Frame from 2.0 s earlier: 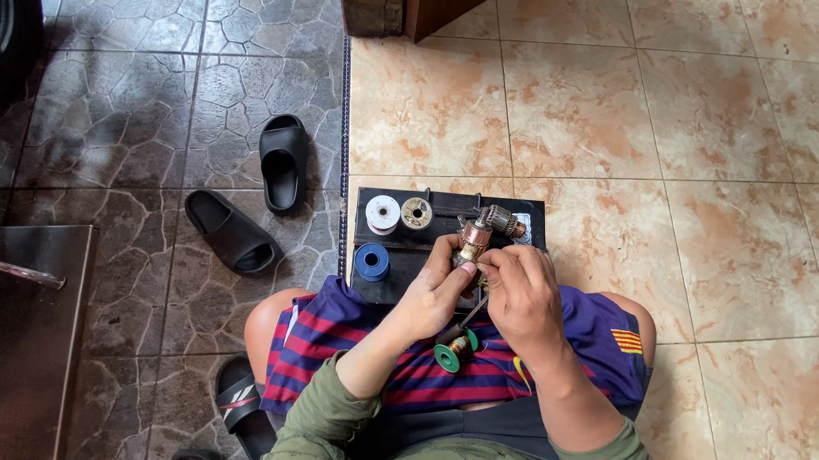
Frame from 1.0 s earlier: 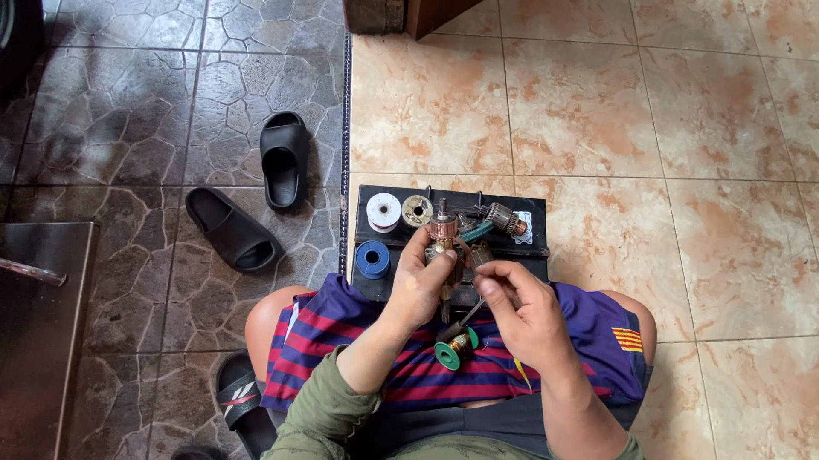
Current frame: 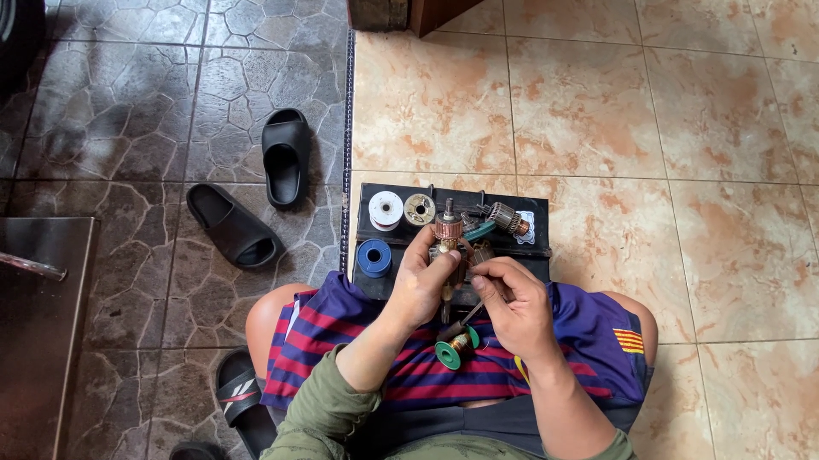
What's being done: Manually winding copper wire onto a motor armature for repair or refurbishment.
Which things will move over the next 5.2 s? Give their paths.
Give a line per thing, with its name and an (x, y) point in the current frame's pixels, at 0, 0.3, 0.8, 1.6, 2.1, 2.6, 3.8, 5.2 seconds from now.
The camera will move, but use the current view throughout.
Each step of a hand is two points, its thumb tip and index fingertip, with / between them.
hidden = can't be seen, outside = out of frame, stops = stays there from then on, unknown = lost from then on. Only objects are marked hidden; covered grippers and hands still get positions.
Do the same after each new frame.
motor armature with copper commutator and long shaft: (447, 254) (445, 254) (444, 254) (448, 255) (453, 256) (453, 256) (453, 258) (465, 259)
left hand: (454, 254)/(459, 240) (457, 258)/(460, 242) (457, 256)/(460, 241) (463, 263)/(462, 246) (469, 270)/(465, 253) (471, 270)/(466, 254) (467, 264)/(466, 247) (465, 250)/(470, 243)

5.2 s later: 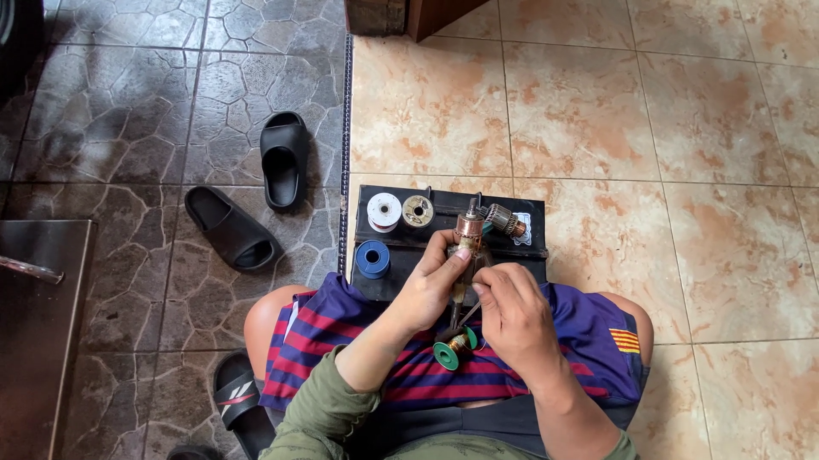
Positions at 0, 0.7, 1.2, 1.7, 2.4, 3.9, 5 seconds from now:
left hand: (465, 249)/(469, 242) (480, 263)/(481, 254) (469, 265)/(473, 255) (451, 241)/(459, 237) (456, 250)/(465, 243) (462, 252)/(468, 246) (454, 250)/(465, 230)
right hand: (478, 280)/(474, 279) (488, 265)/(491, 264) (488, 270)/(486, 270) (479, 282)/(473, 281) (477, 289)/(476, 280) (483, 269)/(482, 269) (474, 297)/(473, 286)

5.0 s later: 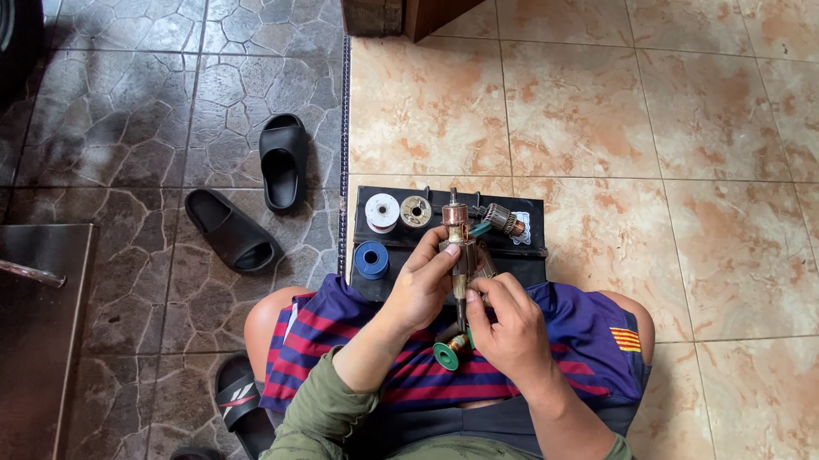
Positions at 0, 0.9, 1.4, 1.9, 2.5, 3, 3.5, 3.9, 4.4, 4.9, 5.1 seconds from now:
motor armature with copper commutator and long shaft: (458, 257) (467, 262) (467, 262) (468, 263) (460, 262) (453, 248) (450, 249) (450, 254) (471, 265) (470, 302) (466, 307)
left hand: (452, 249)/(463, 228) (474, 259)/(483, 248) (468, 254)/(476, 241) (470, 261)/(478, 246) (460, 258)/(470, 243) (438, 238)/(454, 223) (436, 240)/(450, 224) (447, 246)/(455, 227) (475, 265)/(482, 260) (470, 300)/(484, 283) (465, 314)/(480, 292)
right hand: (473, 295)/(472, 285) (482, 274)/(479, 271) (481, 265)/(482, 262) (483, 258)/(485, 255) (486, 261)/(485, 262) (471, 285)/(471, 280) (468, 292)/(468, 284) (467, 289)/(462, 284) (487, 272)/(482, 267) (489, 296)/(484, 294) (486, 302)/(481, 302)

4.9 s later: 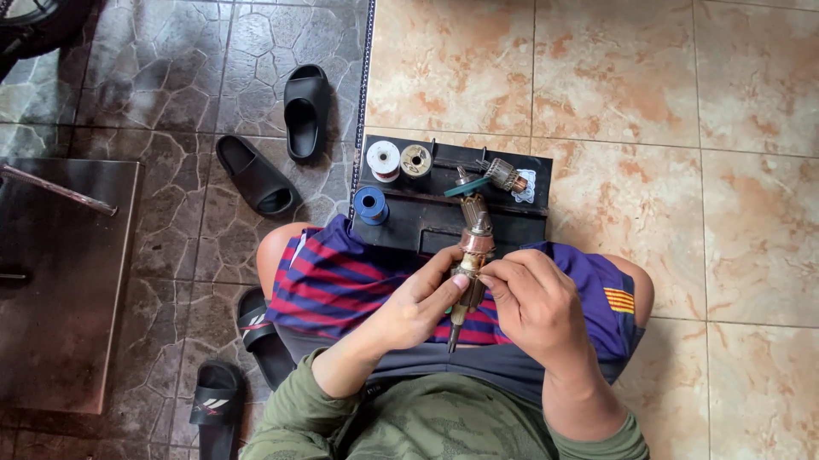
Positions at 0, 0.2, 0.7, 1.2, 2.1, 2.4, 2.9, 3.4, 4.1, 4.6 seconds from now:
motor armature with copper commutator and long shaft: (470, 279) (465, 283) (454, 281) (445, 286) (438, 294) (434, 291) (436, 283) (446, 290) (454, 295) (441, 278)
left hand: (468, 276)/(485, 261) (462, 289)/(481, 270) (461, 303)/(463, 263) (448, 288)/(457, 264) (439, 292)/(456, 278) (434, 283)/(449, 267) (431, 270)/(441, 256) (450, 290)/(459, 269) (460, 304)/(470, 285) (441, 279)/(444, 252)
right hand: (485, 272)/(481, 270) (482, 277)/(477, 277) (482, 289)/(481, 291) (474, 303)/(471, 305) (473, 301)/(474, 303) (459, 318)/(458, 318) (449, 314)/(447, 316) (461, 304)/(456, 306) (461, 304)/(460, 305) (463, 318)/(460, 314)

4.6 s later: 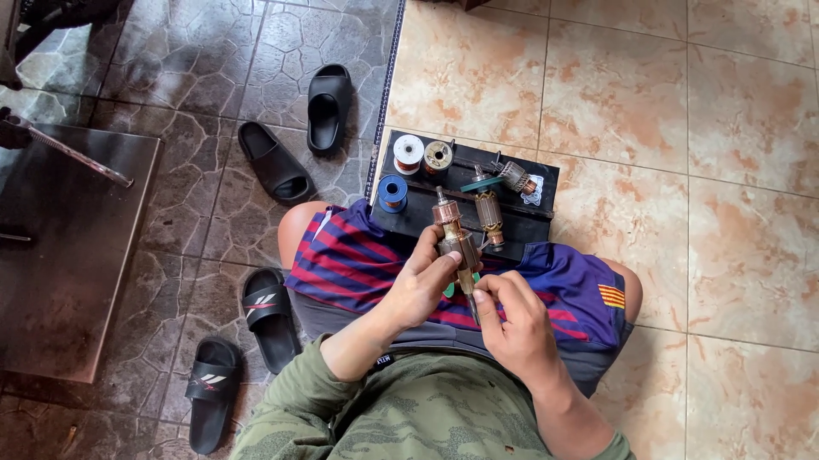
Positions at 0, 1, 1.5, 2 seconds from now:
motor armature with copper commutator and long shaft: (457, 252) (471, 265) stops
left hand: (458, 252)/(463, 228) (480, 281)/(487, 254) (471, 285)/(486, 256) (467, 284)/(482, 255)
right hand: (475, 291)/(472, 287) (483, 276)/(477, 274) (486, 267)/(487, 265) (485, 268)/(491, 264)

